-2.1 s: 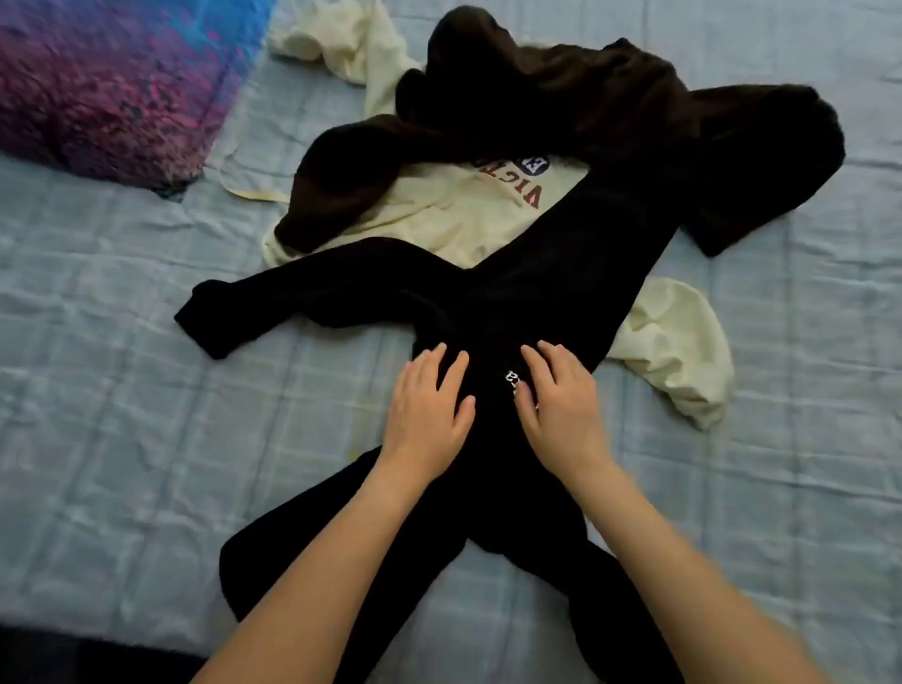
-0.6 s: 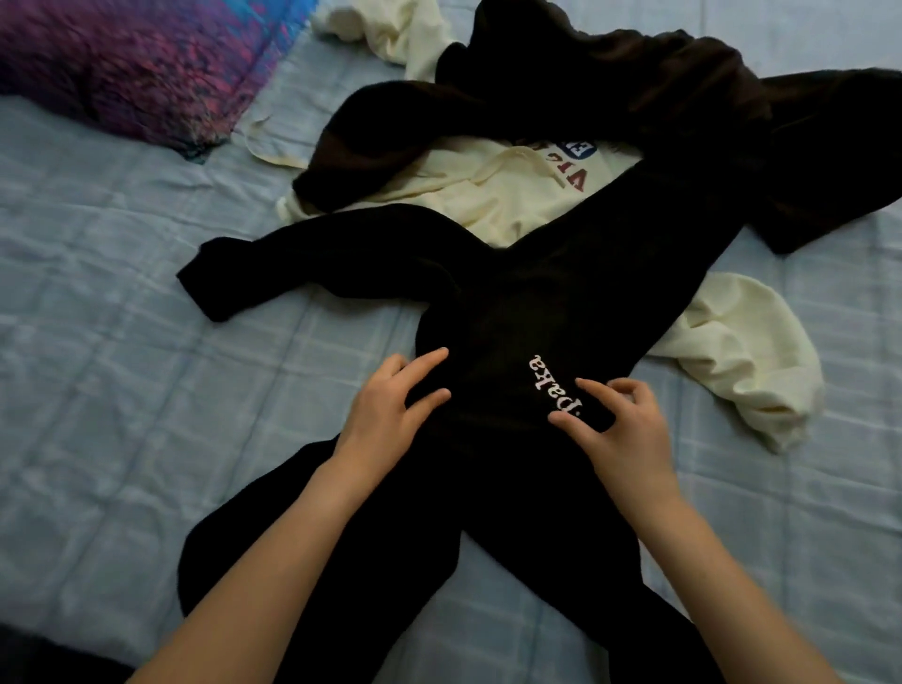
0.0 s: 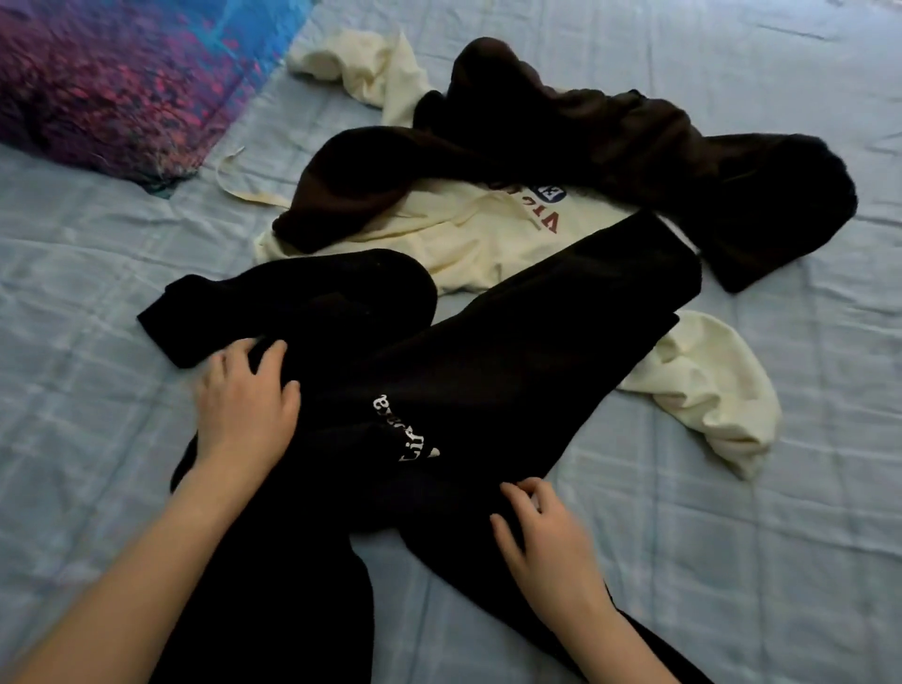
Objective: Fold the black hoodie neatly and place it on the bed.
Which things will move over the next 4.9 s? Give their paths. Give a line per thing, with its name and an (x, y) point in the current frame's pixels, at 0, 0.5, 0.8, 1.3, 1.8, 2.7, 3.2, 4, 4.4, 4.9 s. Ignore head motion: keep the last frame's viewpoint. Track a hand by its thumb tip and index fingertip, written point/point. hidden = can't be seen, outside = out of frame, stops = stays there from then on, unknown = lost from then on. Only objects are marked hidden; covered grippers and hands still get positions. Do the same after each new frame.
black hoodie: (395, 430) (416, 421) (431, 429) (465, 464) (501, 503) outside (861, 649) (857, 613) outside outside
left hand: (289, 391)/(275, 353) (569, 473)/(548, 420) (552, 453)/(552, 418) (603, 547)/(596, 509) (646, 596)/(650, 555) outside outside (841, 456)/(821, 408) outside outside
right hand: (494, 520)/(503, 493) (610, 436)/(600, 394) (615, 402)/(604, 385) (642, 464)/(639, 440) (723, 531)/(737, 470) outside outside outside outside outside

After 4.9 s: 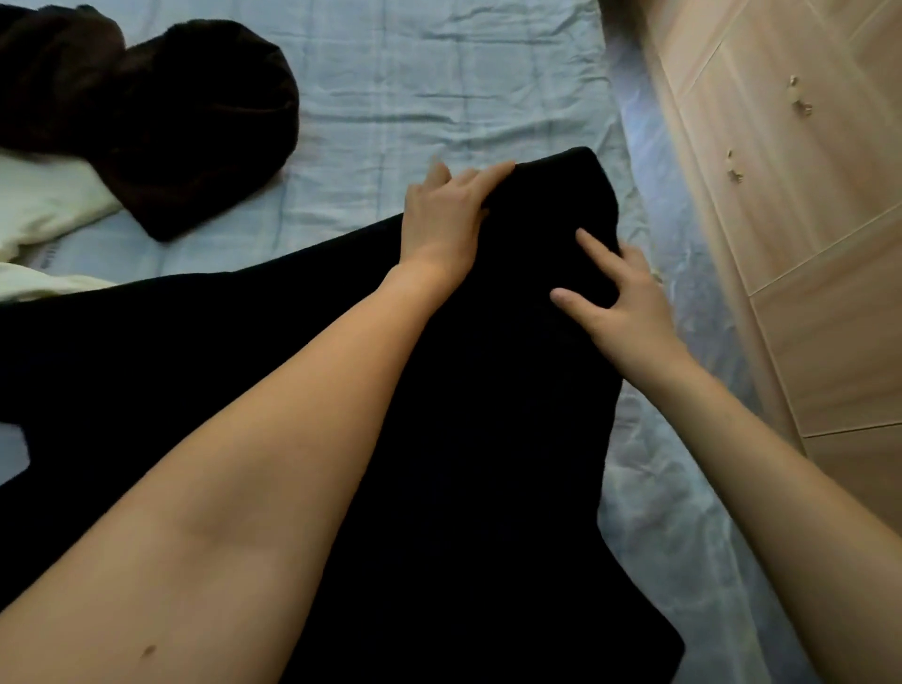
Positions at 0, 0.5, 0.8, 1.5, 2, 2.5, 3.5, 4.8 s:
black hoodie: (409, 465) (306, 462) (296, 512) (341, 595) (339, 563) (277, 568) outside outside
left hand: (478, 210)/(508, 163) (463, 393)/(457, 346) (514, 534)/(515, 462) outside (500, 604)/(495, 535) (224, 673)/(226, 592) outside outside
right hand: (553, 293)/(576, 232) (503, 415)/(515, 365) (577, 550)/(595, 494) outside (544, 567)/(553, 503) (313, 653)/(323, 563) outside outside

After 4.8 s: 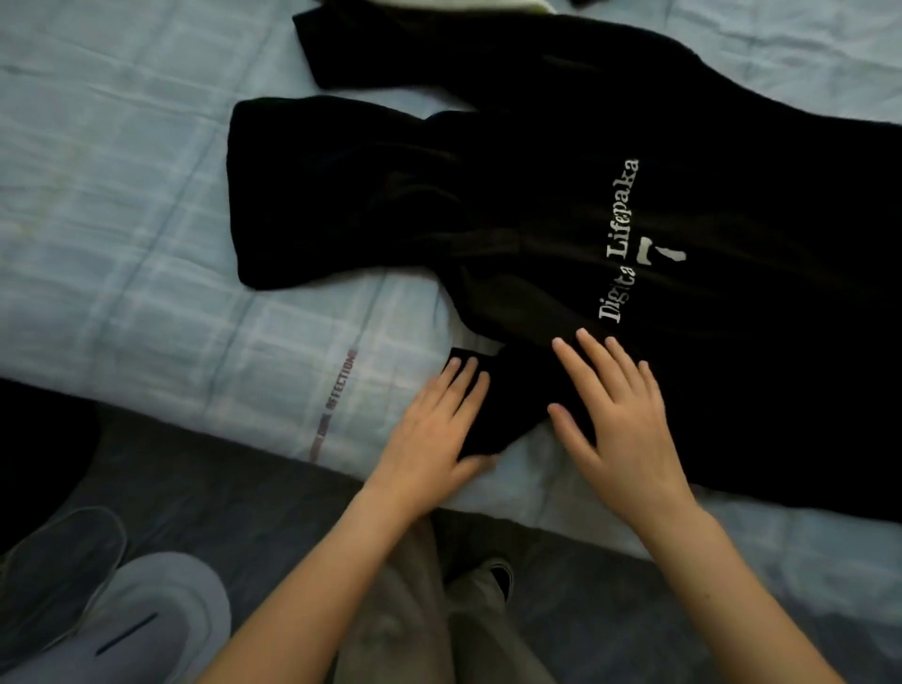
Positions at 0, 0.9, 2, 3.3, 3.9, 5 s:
black hoodie: (634, 261) (655, 351) (615, 394) (646, 268) (626, 211) (586, 55)
left hand: (501, 457)/(484, 372) (518, 526)/(509, 484) outside (546, 390)/(531, 349) (502, 185)/(508, 163) outside
right hand: (555, 401)/(565, 340) (503, 594)/(525, 556) outside/(482, 640) (585, 376)/(597, 331) (564, 138)/(572, 94) outside

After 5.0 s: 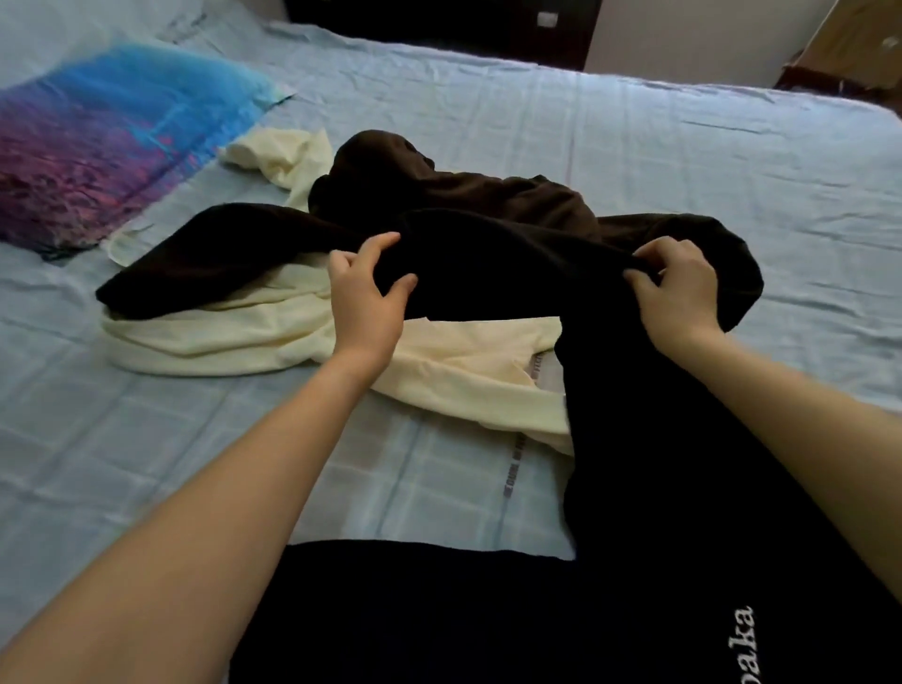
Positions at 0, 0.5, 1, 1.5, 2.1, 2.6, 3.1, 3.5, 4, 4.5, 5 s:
black hoodie: (691, 543) (669, 598) outside outside outside outside outside outside outside outside outside
left hand: (412, 277)/(395, 237) (432, 334)/(377, 305) (755, 655)/(833, 646) outside/(786, 624) (708, 661)/(659, 639) (646, 590)/(604, 544) (625, 498)/(610, 495) (639, 397)/(618, 366) (694, 527)/(695, 471) outside outside
right hand: (628, 274)/(632, 264) (571, 438)/(575, 402) (746, 504)/(767, 430) outside outside/(900, 642) (823, 603)/(836, 535) (762, 522)/(762, 502) (762, 429)/(770, 386) (743, 548)/(741, 499) (809, 664)/outside outside

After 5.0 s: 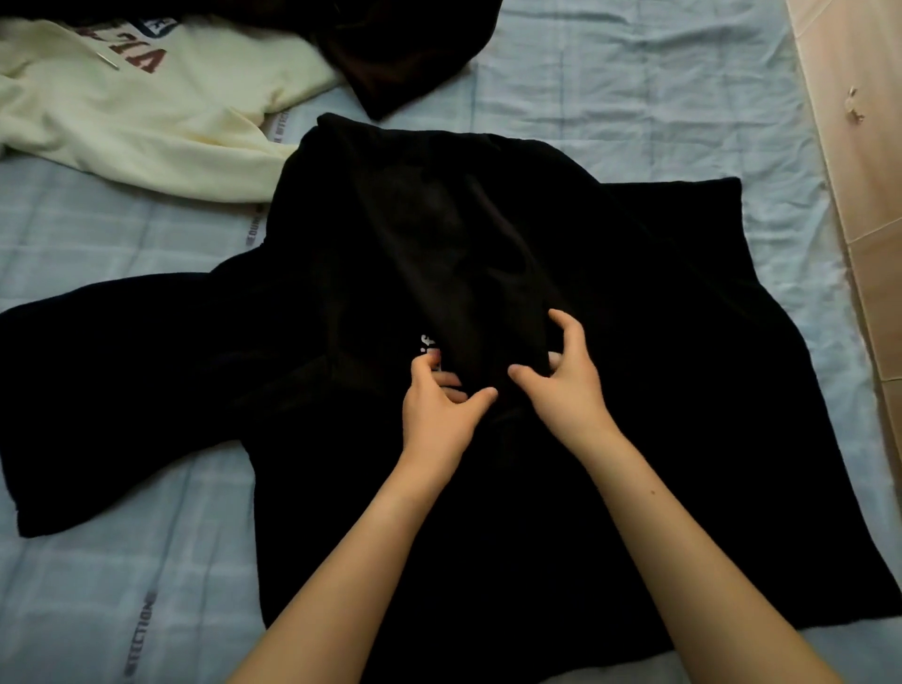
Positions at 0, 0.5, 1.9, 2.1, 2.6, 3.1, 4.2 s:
black hoodie: (486, 395) (494, 406) (490, 434) (479, 486) (462, 557) (451, 635) (448, 422)
left hand: (495, 387)/(447, 359) (483, 413)/(485, 374) (397, 651)/(402, 585) outside/(336, 660) outside outside (344, 628)/(321, 561)
right hand: (513, 365)/(551, 306) (579, 452)/(558, 384) (495, 683)/(503, 611) outside outside outside outside/(484, 585)

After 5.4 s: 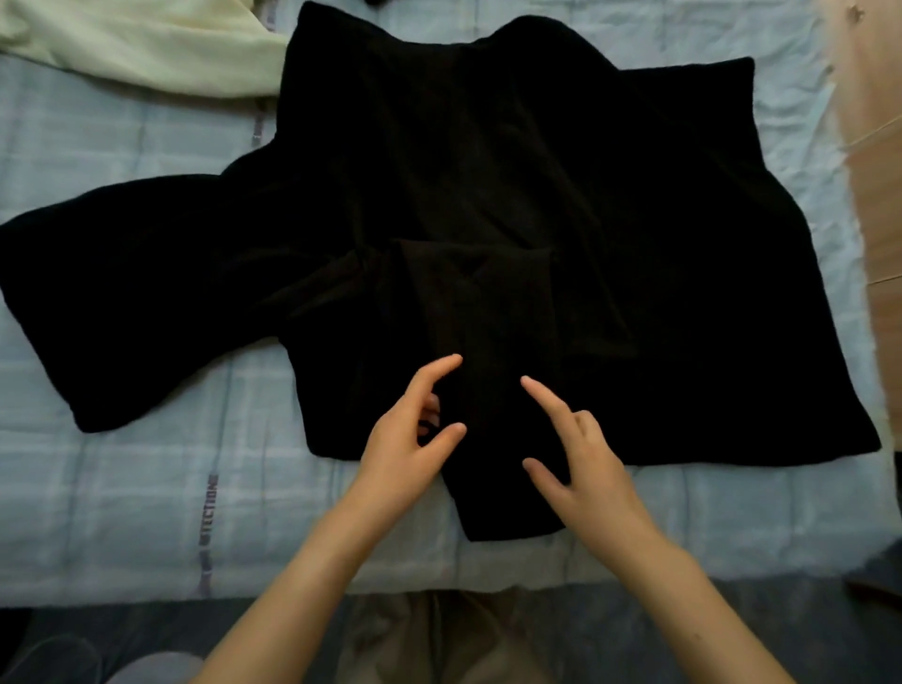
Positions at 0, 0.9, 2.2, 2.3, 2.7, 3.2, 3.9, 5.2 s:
black hoodie: (472, 261) (521, 258) (510, 289) (512, 281) (506, 289) (524, 297) (543, 257) (568, 250)
left hand: (463, 425)/(461, 357) (496, 89)/(494, 88) (379, 300)/(368, 303) (386, 283)/(373, 296) (454, 302)/(449, 281) (498, 211)/(474, 193) (445, 68)/(426, 64) (587, 144)/(570, 97)
right hand: (522, 461)/(532, 377) (622, 164)/(614, 138) (642, 340)/(652, 363) (647, 327)/(660, 324) (495, 236)/(519, 239) (620, 182)/(631, 192) (671, 65)/(664, 40) (634, 155)/(643, 114)

